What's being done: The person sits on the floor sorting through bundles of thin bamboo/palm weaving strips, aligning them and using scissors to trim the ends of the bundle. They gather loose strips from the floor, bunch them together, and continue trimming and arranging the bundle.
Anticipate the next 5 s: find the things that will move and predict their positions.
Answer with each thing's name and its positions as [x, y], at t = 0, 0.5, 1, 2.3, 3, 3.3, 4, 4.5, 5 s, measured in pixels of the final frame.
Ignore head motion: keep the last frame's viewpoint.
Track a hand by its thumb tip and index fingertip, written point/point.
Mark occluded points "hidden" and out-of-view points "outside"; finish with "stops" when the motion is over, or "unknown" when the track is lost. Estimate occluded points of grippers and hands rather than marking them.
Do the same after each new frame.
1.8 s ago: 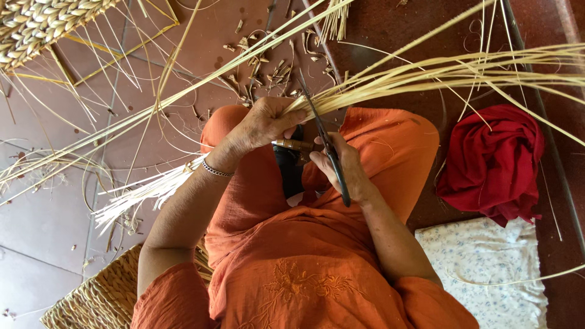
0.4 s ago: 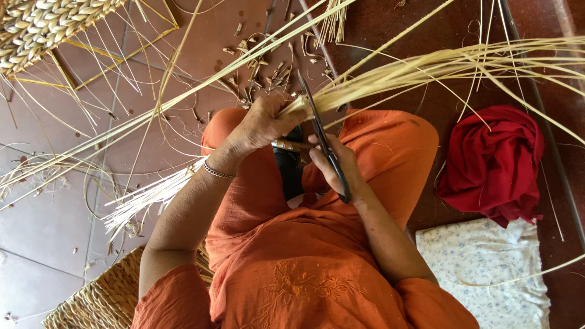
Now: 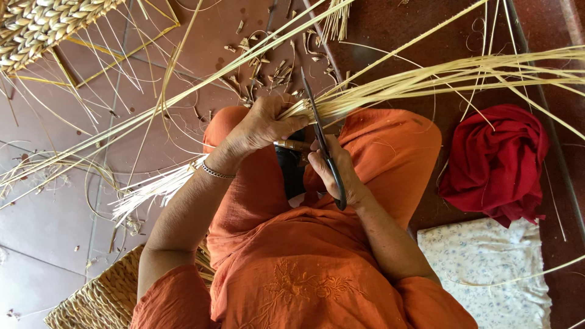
black scissors: [322, 144] [325, 141] [326, 143] [326, 142] [326, 141] [326, 141] [332, 144] [417, 178] [433, 198]
tied bundle of weaving strips: [279, 121] [279, 120] [275, 123] [226, 150] [220, 153] [220, 153] [218, 155] [185, 134] [179, 122]
left hand: [307, 122]/[307, 115] [307, 118]/[303, 122] [307, 118]/[301, 129] [307, 118]/[304, 131] [308, 112]/[315, 113] [308, 112]/[316, 118] [308, 117]/[314, 112] [255, 98]/[248, 75] [216, 84]/[210, 78]
right hand: [311, 154]/[315, 149] [315, 151]/[316, 139] [317, 153]/[322, 151] [326, 152]/[316, 140] [334, 162]/[318, 131] [331, 159]/[319, 131] [325, 154]/[321, 149] [392, 191]/[413, 169] [412, 210]/[437, 201]

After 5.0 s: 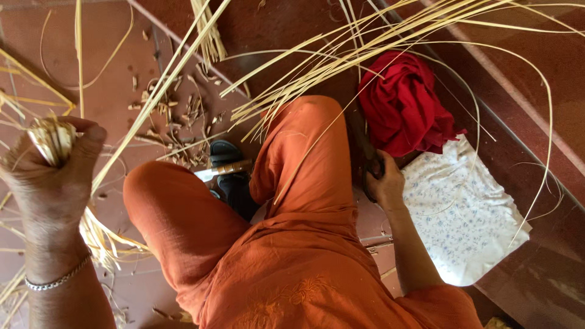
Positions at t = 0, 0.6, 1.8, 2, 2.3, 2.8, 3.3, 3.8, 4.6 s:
tied bundle of weaving strips: [73, 187] [113, 189] [220, 105] [237, 96] [269, 83] [301, 94] [340, 104] [387, 50] [329, 32]
left hand: [96, 135]/[87, 133] [140, 127]/[144, 130] outside outside [210, 110]/[204, 59] [201, 161]/[194, 143] [212, 157]/[209, 146] [222, 178]/[217, 161] [264, 134]/[275, 154]
right hand: [364, 168]/[379, 150] [366, 104]/[369, 93] [215, 184]/[188, 128] [198, 137]/[194, 128] [252, 78]/[240, 91] [362, 47]/[351, 49] [436, 43]/[418, 45] [393, 18]/[379, 17] [338, 30]/[324, 37]

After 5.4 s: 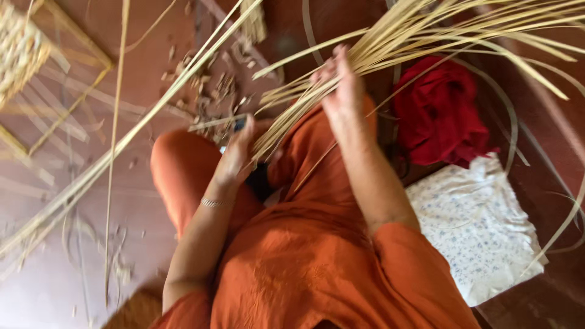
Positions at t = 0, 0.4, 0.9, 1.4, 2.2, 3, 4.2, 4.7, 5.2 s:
tied bundle of weaving strips: [366, 59] [366, 52] [385, 44] [377, 51] [500, 136] [499, 167] [464, 91] [464, 95] [461, 102]
single long weaving strip: [347, 37] [347, 37] [347, 37] [347, 37] [347, 37] [401, 37] [488, 44] [479, 63] [474, 65]
short strip piece: hidden hidden hidden hidden hidden hidden hidden [348, 51] [277, 57]
left hand: [249, 119]/[274, 125] [224, 118]/[263, 118] [245, 122]/[258, 119] [286, 148]/[277, 141] [289, 158]/[297, 120] [315, 61]/[316, 53] [373, 106]/[376, 104] [338, 68]/[341, 69] [257, 28]/outside
right hand: [345, 51]/[334, 54] [353, 44]/[345, 45] [346, 52]/[333, 61] [339, 65]/[320, 77] [464, 129]/[452, 139] [502, 158]/[488, 161] [422, 89]/[414, 83] [415, 93]/[419, 97] [424, 92]/[425, 95]

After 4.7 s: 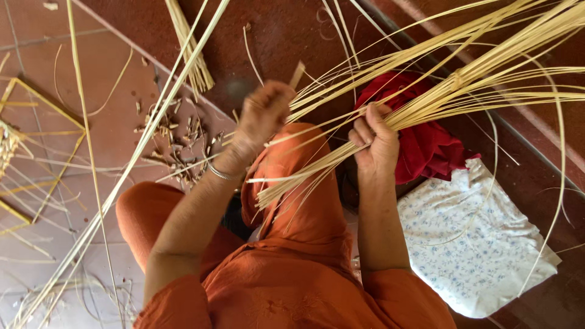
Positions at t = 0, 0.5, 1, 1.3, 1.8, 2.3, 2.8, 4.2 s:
tied bundle of weaving strips: [425, 102] [425, 108] [448, 114] [480, 155] [500, 185] [410, 105] [368, 87] [394, 55]
bunch of loose weaving strips: [402, 59] [402, 59] [402, 59] [409, 61] [368, 7] [357, 53] [326, 70] [335, 72]
short strip piece: [296, 76] [225, 93] [161, 109] stops
left hand: [288, 97]/[291, 97] [196, 75]/[168, 50] [352, 138]/[342, 60] [324, 115]/[316, 80] [314, 30]/[311, 32] [294, 75]/[305, 67] [324, 79]/[306, 58] [178, 165]/[169, 153]
right hand: [374, 107]/[378, 110] [385, 103]/[386, 106] [400, 120]/[388, 117] [435, 148]/[421, 148] [466, 169]/[451, 165] [378, 106]/[357, 92] [336, 69]/[319, 66] [389, 28]/[375, 26]

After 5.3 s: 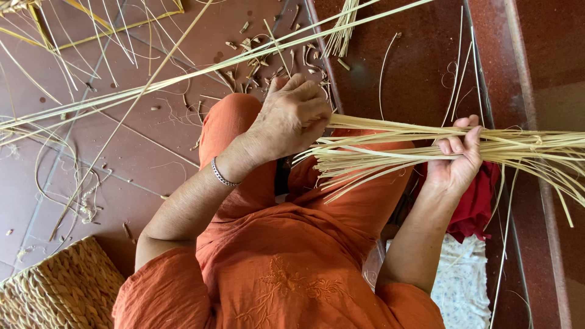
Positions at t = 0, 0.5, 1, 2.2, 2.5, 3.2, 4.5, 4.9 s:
tied bundle of weaving strips: [484, 148] [489, 145] [492, 148] [492, 155] [490, 150] [486, 154] [461, 130] [460, 132]
bunch of loose weaving strips: [448, 133] [447, 125] [449, 128] [447, 136] [441, 138] [429, 135] [417, 130] [417, 128]
left hand: [321, 119]/[321, 118] [276, 94]/[287, 89] [300, 132]/[314, 122] [279, 102]/[277, 85] [365, 163]/[378, 125] [336, 142]/[334, 139] [384, 139]/[372, 148] [308, 135]/[328, 125]
right hand: [484, 129]/[476, 121] [498, 125]/[492, 122] [510, 128]/[502, 124] [492, 135]/[483, 128] [478, 134]/[471, 129] [479, 139]/[464, 126] [445, 115]/[437, 110] [452, 117]/[447, 115]

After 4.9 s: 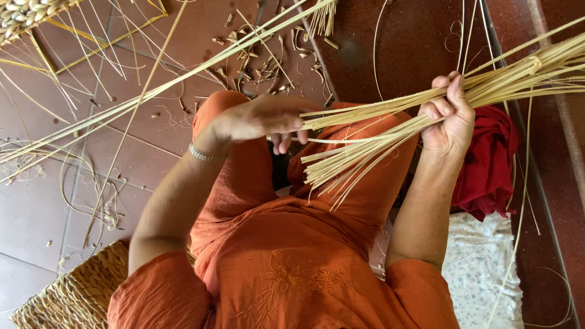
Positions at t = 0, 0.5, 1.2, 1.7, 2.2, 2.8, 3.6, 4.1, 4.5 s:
bunch of loose weaving strips: [425, 97] [430, 95] [430, 89] [431, 88] [428, 93] [424, 89] [427, 90] [437, 78] [427, 91]
left hand: [299, 120]/[321, 107] [303, 129]/[308, 103] [310, 131]/[312, 102] [316, 122]/[313, 123] [297, 126]/[296, 128] [317, 139]/[310, 127] [356, 127]/[350, 86] [372, 100]/[358, 110] [380, 116]/[369, 124]
right hand: [465, 78]/[458, 77] [466, 75]/[463, 74] [463, 74]/[460, 71] [464, 75]/[457, 72] [471, 76]/[462, 73] [471, 70]/[462, 68] [453, 78]/[446, 76] [467, 85]/[448, 74] [450, 82]/[438, 73]

